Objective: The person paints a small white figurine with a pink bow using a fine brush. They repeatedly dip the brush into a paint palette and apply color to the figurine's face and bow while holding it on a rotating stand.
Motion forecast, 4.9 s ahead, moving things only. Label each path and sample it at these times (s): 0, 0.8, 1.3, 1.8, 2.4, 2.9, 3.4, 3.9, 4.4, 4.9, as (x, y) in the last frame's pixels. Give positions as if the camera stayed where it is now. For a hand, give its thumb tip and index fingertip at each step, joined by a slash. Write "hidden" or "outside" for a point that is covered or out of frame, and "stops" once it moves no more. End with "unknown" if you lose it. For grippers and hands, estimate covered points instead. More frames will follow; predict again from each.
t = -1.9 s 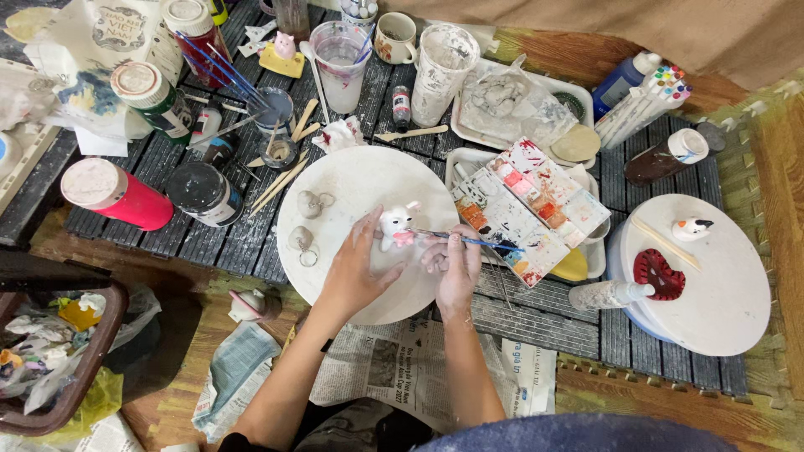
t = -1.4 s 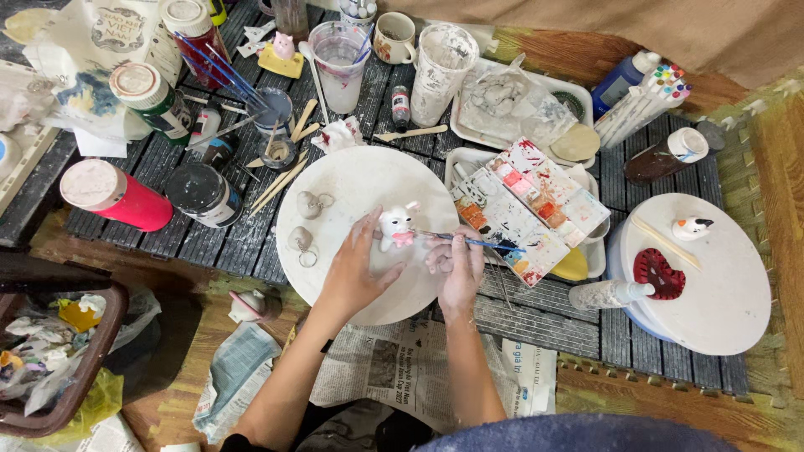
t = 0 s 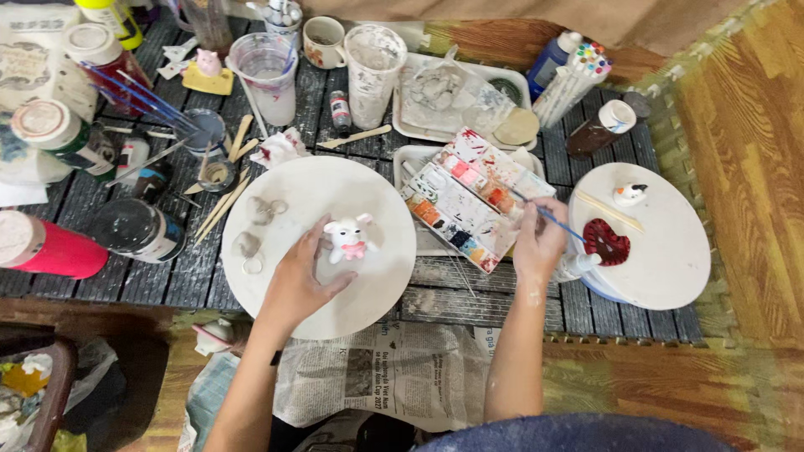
fine blue paintbrush: (543, 211) (512, 187) (517, 185) (473, 241) (420, 252) stops
right hand: (533, 208)/(536, 203) (507, 185)/(512, 185) (512, 182)/(518, 181) (467, 233)/(461, 235) (409, 249)/(407, 247) stops

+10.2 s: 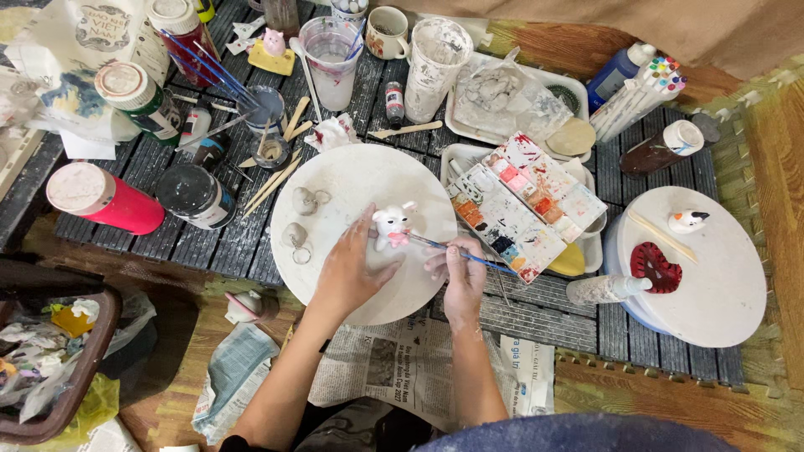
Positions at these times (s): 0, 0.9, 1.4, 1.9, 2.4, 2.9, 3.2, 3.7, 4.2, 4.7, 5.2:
fine blue paintbrush: (461, 254) (464, 252) (460, 255) (464, 253) (465, 252) (460, 254) (461, 255) (484, 269) (461, 263) (456, 251) (462, 251)
right hand: (454, 248)/(449, 246) (457, 246)/(452, 245) (450, 249)/(447, 247) (458, 248)/(452, 246) (455, 246)/(450, 243) (448, 249)/(446, 245) (450, 250)/(448, 247) (474, 258)/(470, 245) (455, 257)/(449, 256) (447, 246)/(442, 243) (453, 245)/(445, 243)

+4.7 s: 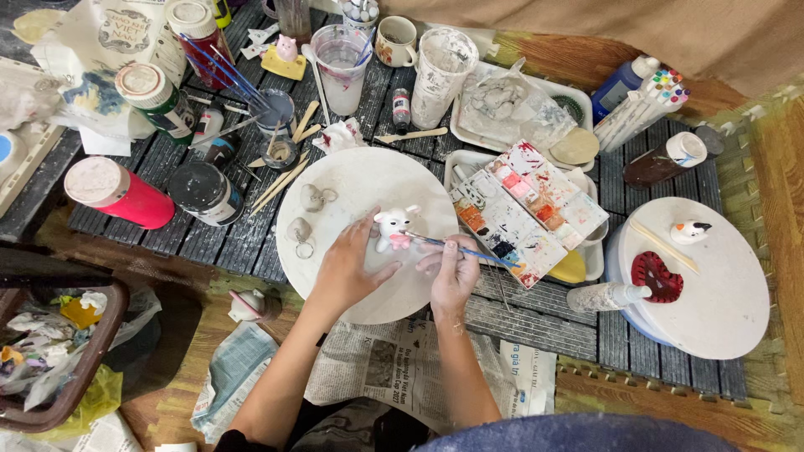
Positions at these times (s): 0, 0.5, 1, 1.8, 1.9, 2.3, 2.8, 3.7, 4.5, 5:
fine blue paintbrush: (461, 249) (467, 249) (465, 249) (468, 251) (464, 251) (460, 251) (461, 251) (467, 249) (429, 276) (474, 271)
right hand: (453, 243)/(447, 241) (458, 243)/(451, 240) (460, 244)/(451, 241) (462, 246)/(452, 242) (455, 246)/(447, 243) (450, 245)/(444, 241) (453, 245)/(447, 240) (462, 243)/(453, 239) (417, 257)/(418, 252) (457, 260)/(463, 254)

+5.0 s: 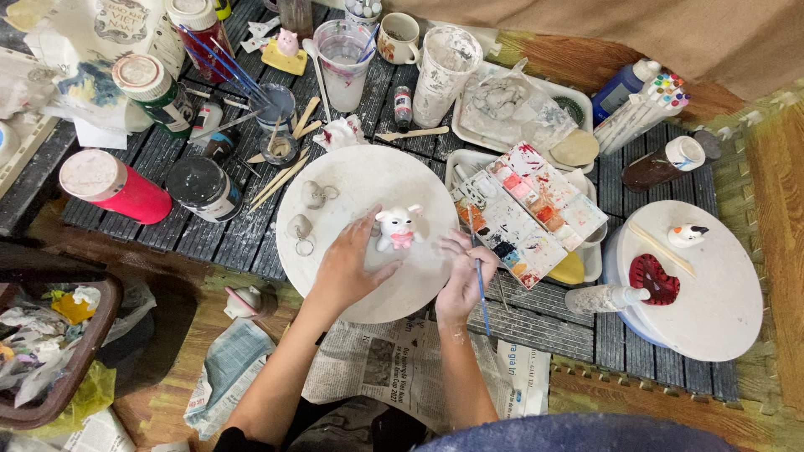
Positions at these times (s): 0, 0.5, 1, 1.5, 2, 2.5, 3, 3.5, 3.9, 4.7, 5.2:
fine blue paintbrush: (479, 270) (434, 260) (474, 264) (474, 296) (503, 315) (535, 302) (538, 311) (523, 301) (522, 298) (523, 300) (516, 296)
left hand: (399, 266)/(375, 205) (398, 267)/(377, 206) (398, 267)/(382, 200) (395, 302)/(364, 247) (370, 297)/(352, 257) (373, 298)/(353, 260) (389, 321)/(389, 293) (388, 317)/(386, 299) (367, 297)/(363, 288) (337, 274)/(335, 259) (337, 277)/(332, 261)
right hand: (461, 258)/(467, 253) (400, 240)/(435, 229) (450, 239)/(477, 237) (459, 272)/(474, 263) (496, 284)/(492, 273) (521, 293)/(516, 291) (514, 291)/(513, 289) (503, 287)/(503, 282) (507, 289)/(503, 286) (506, 288)/(504, 285) (521, 292)/(509, 282)

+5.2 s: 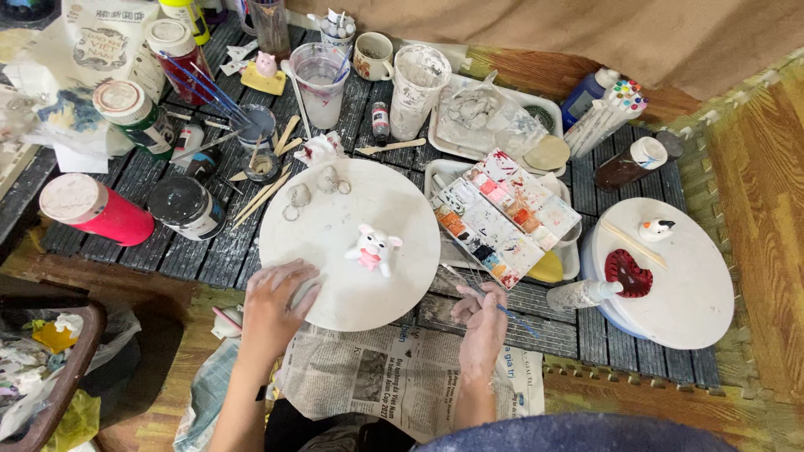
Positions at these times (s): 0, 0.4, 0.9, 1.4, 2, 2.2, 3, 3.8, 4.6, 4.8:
fine blue paintbrush: (490, 299) (504, 269) (365, 117) (288, 113) (279, 141) stops
paint-stained folding palette: (504, 217) (504, 217) (504, 217) (504, 217) (504, 217) (504, 217) (504, 217) (490, 211) (488, 218) (485, 217)
small whitish spray bottle: (582, 294) (582, 294) (582, 294) (582, 294) (582, 294) (582, 294) (582, 294) (583, 313) stops
left hand: (317, 290)/(312, 274) (335, 292)/(328, 281) (311, 293)/(305, 278) (314, 289)/(306, 279) (308, 291)/(304, 283) (306, 288)/(299, 284) (470, 328)/(470, 315) (527, 250)/(526, 251) (510, 271)/(506, 274) (504, 274)/(501, 277)
right hand: (495, 296)/(484, 287) (488, 259)/(484, 258) (352, 124)/(357, 120) (273, 114)/(284, 114) (296, 114)/(295, 109) (401, 194)/(395, 176) (567, 307)/(611, 300) (579, 321)/(610, 316) (584, 337)/(615, 343) (529, 322)/(535, 317)

